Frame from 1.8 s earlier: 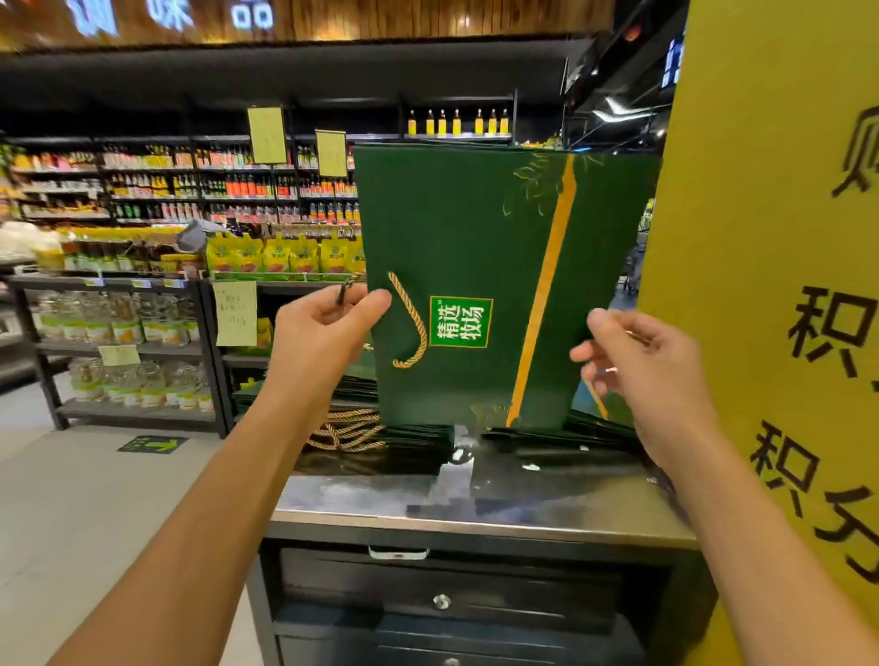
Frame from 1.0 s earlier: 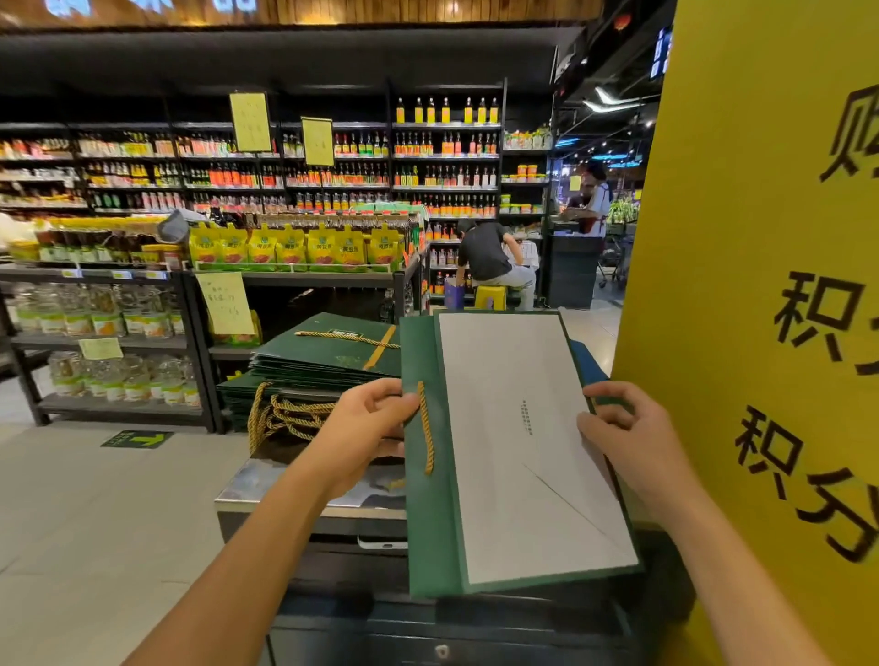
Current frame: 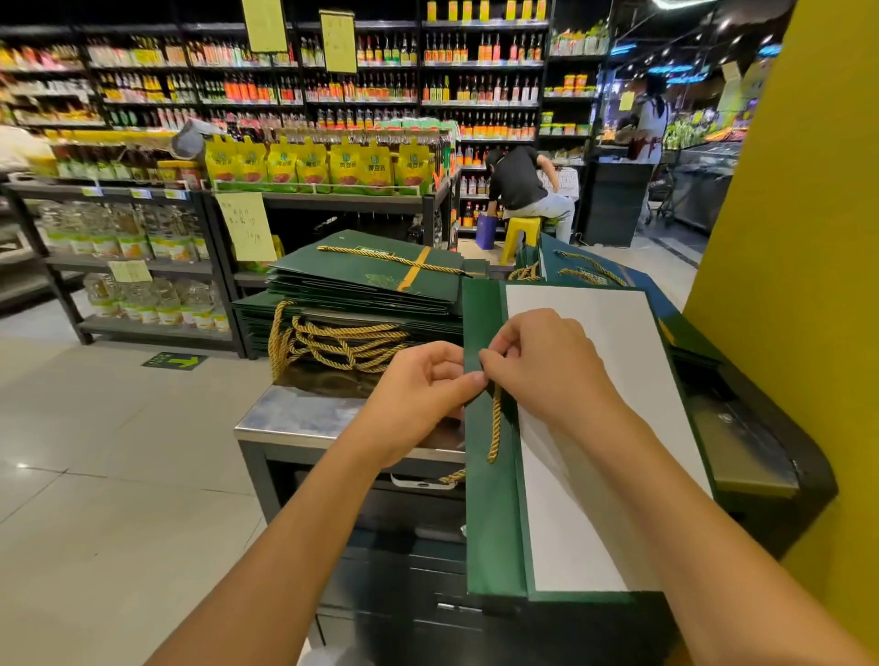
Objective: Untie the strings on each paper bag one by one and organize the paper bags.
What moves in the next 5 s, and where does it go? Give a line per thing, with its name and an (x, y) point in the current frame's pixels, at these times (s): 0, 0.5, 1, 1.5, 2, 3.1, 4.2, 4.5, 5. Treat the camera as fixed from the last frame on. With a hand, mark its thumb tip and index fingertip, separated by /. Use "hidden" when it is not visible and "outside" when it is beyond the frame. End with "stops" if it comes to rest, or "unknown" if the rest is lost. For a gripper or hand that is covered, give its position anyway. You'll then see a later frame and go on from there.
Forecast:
green paper bag with gold rope handles: (570, 426) (571, 434) (575, 440) (567, 437) (564, 433) (579, 429) (614, 302) (592, 374) (573, 422)
left hand: (478, 378)/(482, 370) (479, 382)/(485, 375) (475, 377)/(487, 373) (472, 379)/(482, 377) (473, 377)/(483, 371) (468, 390)/(480, 402) (466, 274)/(458, 262) (478, 336)/(472, 331) (479, 381)/(480, 384)
right hand: (485, 348)/(489, 355) (497, 367)/(500, 378) (561, 371)/(556, 377) (505, 452)/(489, 419) (571, 377)/(562, 365) (643, 385)/(700, 432) (750, 268)/(768, 232) (685, 347)/(678, 343) (563, 371)/(560, 361)

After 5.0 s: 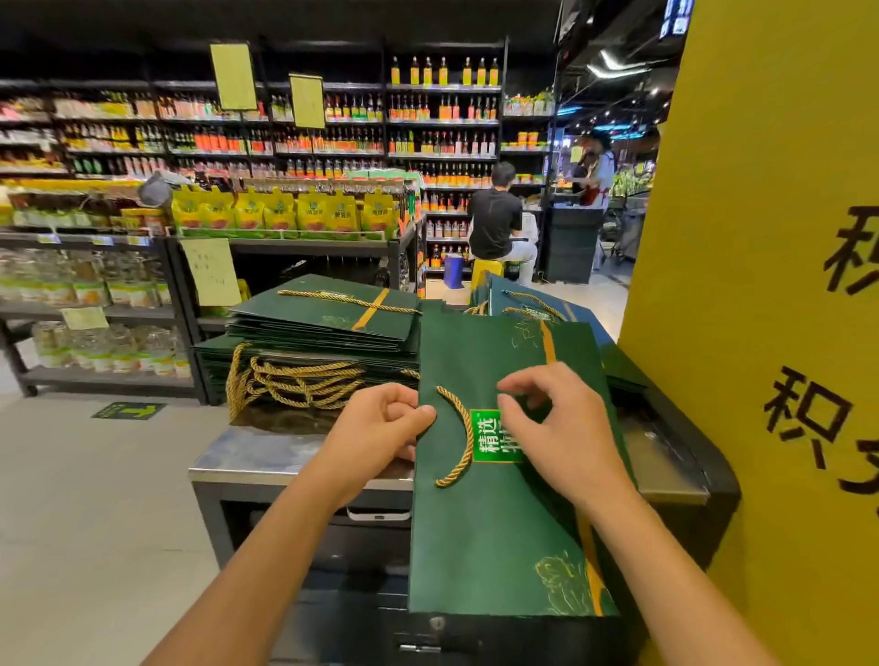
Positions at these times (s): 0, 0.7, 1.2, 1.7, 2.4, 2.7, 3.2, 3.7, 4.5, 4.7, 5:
green paper bag with gold rope handles: (515, 446) (512, 453) (512, 455) (515, 450) (504, 430) (510, 434) (507, 421) (527, 357) (548, 282) (543, 305) (541, 324)
left hand: (429, 412)/(430, 415) (429, 415)/(433, 416) (425, 416)/(431, 421) (423, 412)/(434, 415) (406, 398)/(417, 391) (421, 406)/(405, 376) (417, 418)/(412, 373) (436, 355)/(441, 305) (493, 256)/(498, 249) (502, 279)/(497, 270) (505, 297)/(507, 291)
right hand: (503, 399)/(499, 390) (498, 388)/(498, 398) (455, 483)/(445, 453) (546, 383)/(539, 380) (558, 421)/(567, 396) (567, 419)/(584, 402) (570, 431)/(574, 390) (593, 365)/(606, 328) (601, 280)/(608, 271) (595, 300)/(599, 296) (576, 327)/(580, 329)

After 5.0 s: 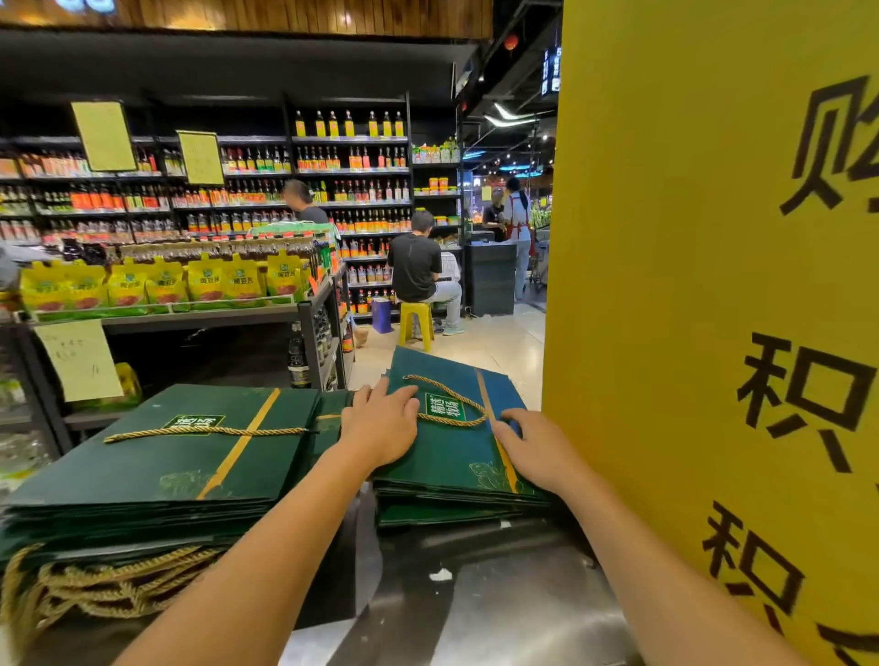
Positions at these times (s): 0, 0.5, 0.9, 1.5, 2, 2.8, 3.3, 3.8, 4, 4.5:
green paper bag with gold rope handles: (457, 416) (468, 426) (465, 424) (479, 416) stops
green paper bag with gold rope handles: (190, 439) (190, 439) (190, 439) (208, 439) (200, 440) (347, 559) (364, 578) (362, 581) (361, 600) outside
left hand: (411, 396)/(415, 384) (453, 417)/(450, 402) (450, 416)/(449, 398) (154, 426)/(150, 431) (99, 472)/(70, 483) outside (248, 657)/(244, 626) (249, 663)/(241, 633) outside/(234, 660) outside
right hand: (494, 421)/(499, 418) (476, 422)/(483, 399) (477, 422)/(483, 402) (253, 441)/(295, 473) (239, 481)/(292, 507) outside/(481, 649) (490, 652)/(496, 652) (496, 639)/(500, 607) (458, 651)/(464, 631) (425, 660)/outside

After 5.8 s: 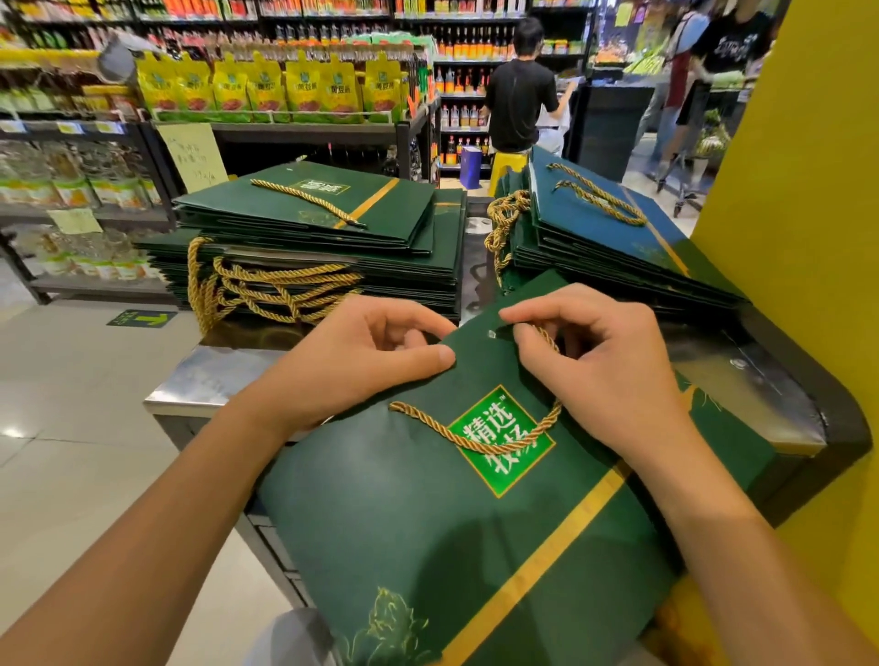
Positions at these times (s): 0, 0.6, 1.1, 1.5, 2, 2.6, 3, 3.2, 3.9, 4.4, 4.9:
green paper bag with gold rope handles: (515, 488) (512, 486) (510, 486) (512, 480) (515, 481) (517, 483) (512, 488) (514, 488) (407, 388) outside (508, 250)
left hand: (448, 356)/(458, 343) (430, 345)/(460, 340) (426, 343)/(466, 338) (441, 333)/(479, 338) (484, 331)/(507, 315) (429, 285)/(441, 288) (462, 350)/(458, 358) (444, 375)/(461, 377) (264, 265)/(302, 251) outside (276, 205)/(297, 158)
right hand: (520, 333)/(503, 321) (507, 348)/(508, 346) (503, 343)/(492, 295) (510, 347)/(495, 318) (508, 353)/(504, 325) (503, 355)/(499, 324) (484, 361)/(469, 329) (485, 358)/(474, 333) (596, 296)/(652, 273) outside/(778, 3) (654, 243)/(682, 171)

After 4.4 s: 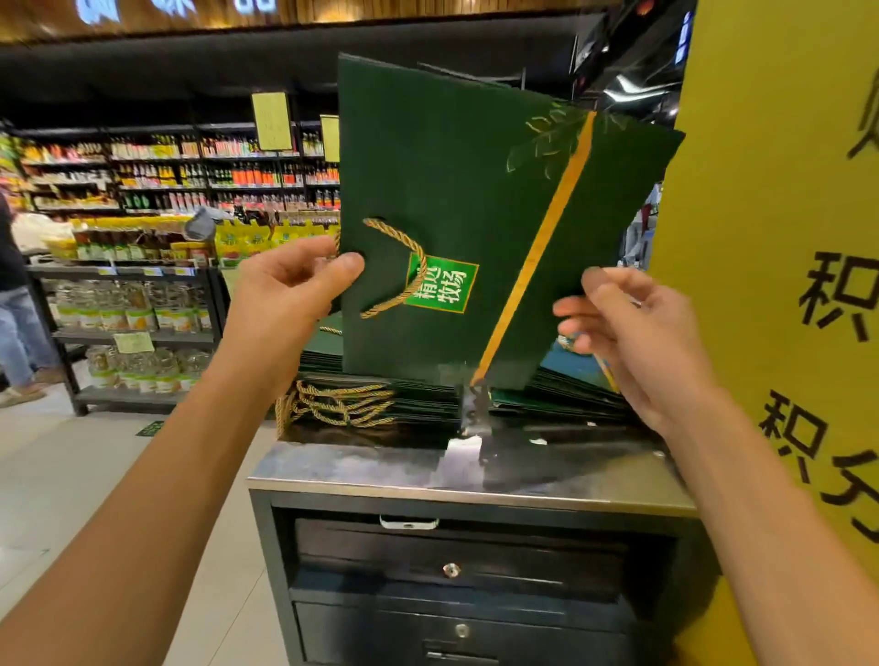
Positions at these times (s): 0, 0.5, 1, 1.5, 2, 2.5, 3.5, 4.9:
green paper bag with gold rope handles: (481, 240) (484, 380) (496, 455) (498, 455) (491, 465) (496, 472) (495, 477) (494, 449)
left hand: (355, 258)/(356, 251) (359, 358)/(373, 335) (417, 423)/(423, 409) (416, 427)/(425, 397) (415, 435)/(427, 411) (416, 436)/(427, 409) (417, 438)/(427, 423) (408, 409)/(410, 426)
right hand: (586, 278)/(581, 286) (564, 376)/(577, 337) (555, 430)/(568, 391) (402, 405)/(420, 413) (438, 414)/(443, 415) (427, 415)/(426, 416) (428, 500)/(421, 487) (568, 423)/(568, 438)

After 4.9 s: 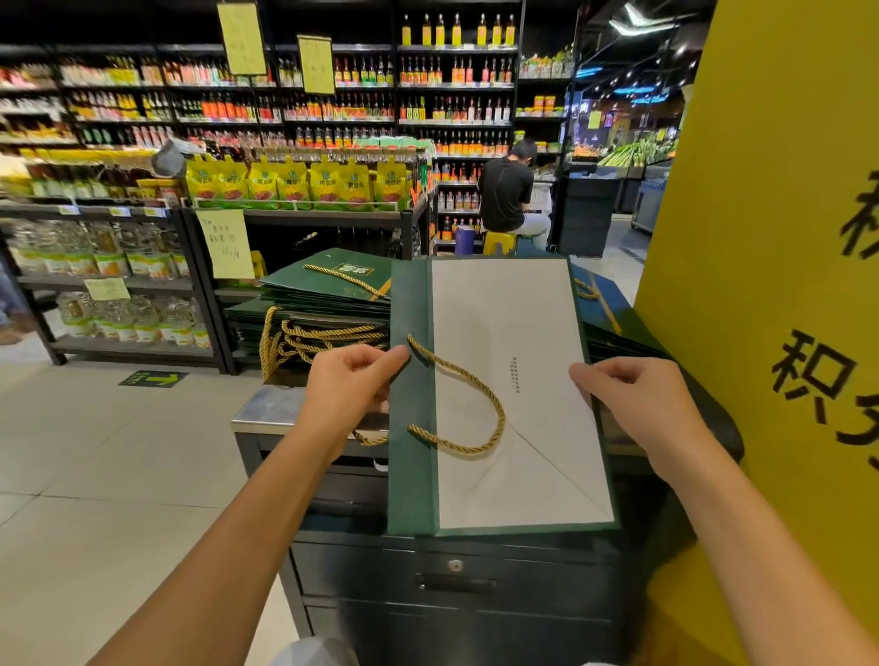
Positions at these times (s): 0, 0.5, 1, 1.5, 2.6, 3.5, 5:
green paper bag with gold rope handles: (494, 391) (499, 202) (506, 349) (500, 411) (502, 419) (503, 417) (563, 275)
left hand: (403, 350)/(405, 368) (342, 225)/(367, 265) (403, 330)/(394, 313) (427, 376)/(429, 371) (423, 381)/(428, 384) (419, 378)/(426, 379) (495, 248)/(496, 238)
right hand: (573, 364)/(572, 381) (665, 206)/(622, 240) (585, 329)/(603, 292) (525, 357)/(528, 335) (458, 403)/(456, 372) (491, 368)/(488, 360) (615, 274)/(621, 264)

